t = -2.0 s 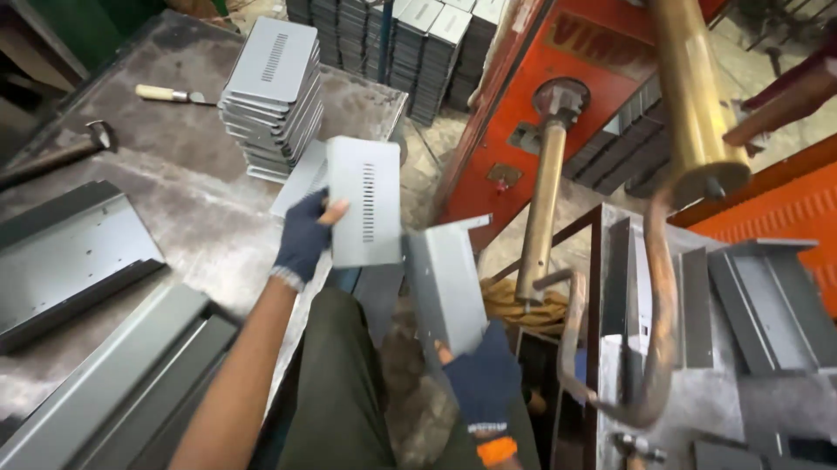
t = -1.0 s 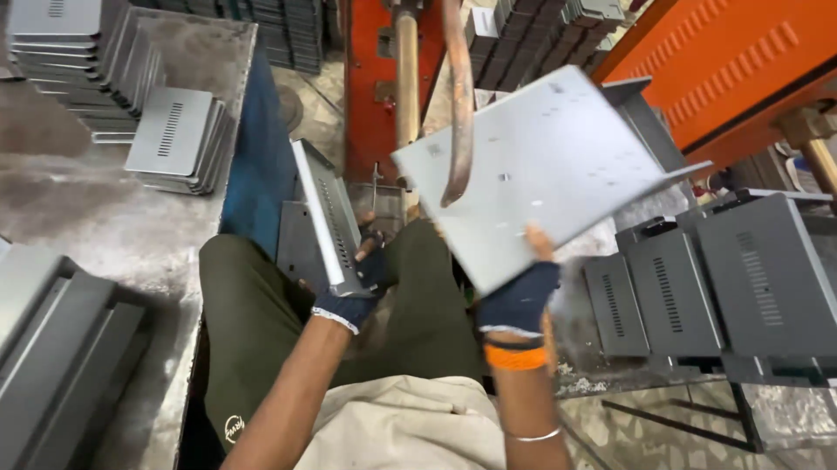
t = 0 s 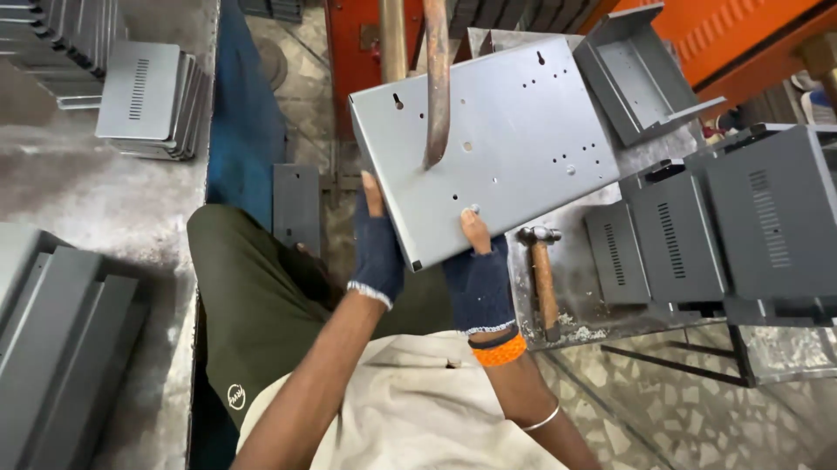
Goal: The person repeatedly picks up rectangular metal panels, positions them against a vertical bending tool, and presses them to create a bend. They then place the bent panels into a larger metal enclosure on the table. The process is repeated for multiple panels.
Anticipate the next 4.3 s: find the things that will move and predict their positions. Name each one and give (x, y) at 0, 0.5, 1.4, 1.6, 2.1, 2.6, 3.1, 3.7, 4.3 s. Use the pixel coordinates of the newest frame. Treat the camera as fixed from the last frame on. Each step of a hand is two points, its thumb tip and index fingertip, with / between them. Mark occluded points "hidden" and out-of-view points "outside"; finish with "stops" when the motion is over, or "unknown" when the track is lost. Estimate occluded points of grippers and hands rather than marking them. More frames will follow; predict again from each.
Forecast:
small grey vented metal panel: (379, 189) (379, 141) (373, 112) (373, 111) (373, 112) (371, 112) (377, 130) (447, 215) (463, 192)
large grey metal chassis with holes: (484, 150) (487, 101) (476, 69) (476, 69) (475, 72) (471, 67) (478, 74) (481, 102) (489, 77)
left hand: (368, 170)/(384, 166) (421, 195)/(355, 122) (440, 195)/(359, 95) (441, 194)/(361, 94) (441, 201)/(356, 96) (443, 199)/(348, 97) (432, 206)/(348, 115) (369, 164)/(377, 116) (389, 145)/(407, 118)
right hand: (469, 219)/(468, 203) (486, 178)/(465, 148) (472, 125)/(471, 125) (469, 122)/(469, 123) (474, 126)/(472, 124) (470, 126)/(465, 124) (467, 139)/(466, 123) (534, 156)/(525, 146) (548, 133)/(531, 127)

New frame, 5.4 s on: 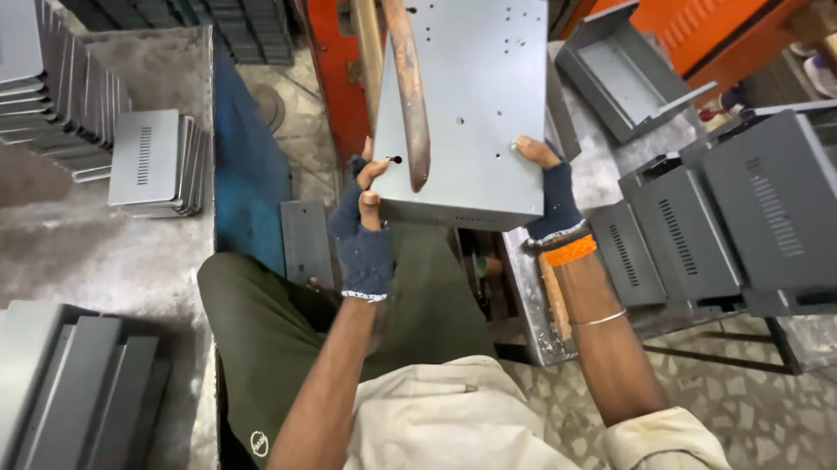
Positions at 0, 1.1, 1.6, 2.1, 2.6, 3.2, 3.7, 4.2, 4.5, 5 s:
small grey vented metal panel: (458, 215) (434, 236) (444, 228) (443, 228) (442, 228) (439, 246) (476, 220) (466, 221) (460, 221) (419, 218)
large grey metal chassis with holes: (464, 104) (397, 145) (397, 148) (388, 133) (417, 130) (429, 136) (462, 108) (457, 104) (445, 109) (409, 99)
ball-peen hammer with light wooden handle: (556, 298) (480, 310) (394, 313) (351, 338) (539, 273) (531, 290) (531, 290) (531, 290) (531, 290) hidden
left hand: (378, 179)/(391, 161) (365, 176)/(357, 178) (352, 178)/(358, 186) (347, 181)/(347, 164) (370, 170)/(361, 161) (366, 165)/(349, 140) (440, 214)/(387, 145) (445, 228)/(390, 166) (420, 222)/(353, 159) (373, 228)/(318, 165)
right hand: (527, 149)/(513, 137) (465, 289)/(493, 260) (392, 302)/(402, 255) (404, 260)/(422, 256) (532, 270)/(534, 247) (525, 172)/(500, 173) (542, 134)/(524, 134) (537, 138)/(524, 137) (520, 142)/(508, 136) (478, 149)/(466, 135)

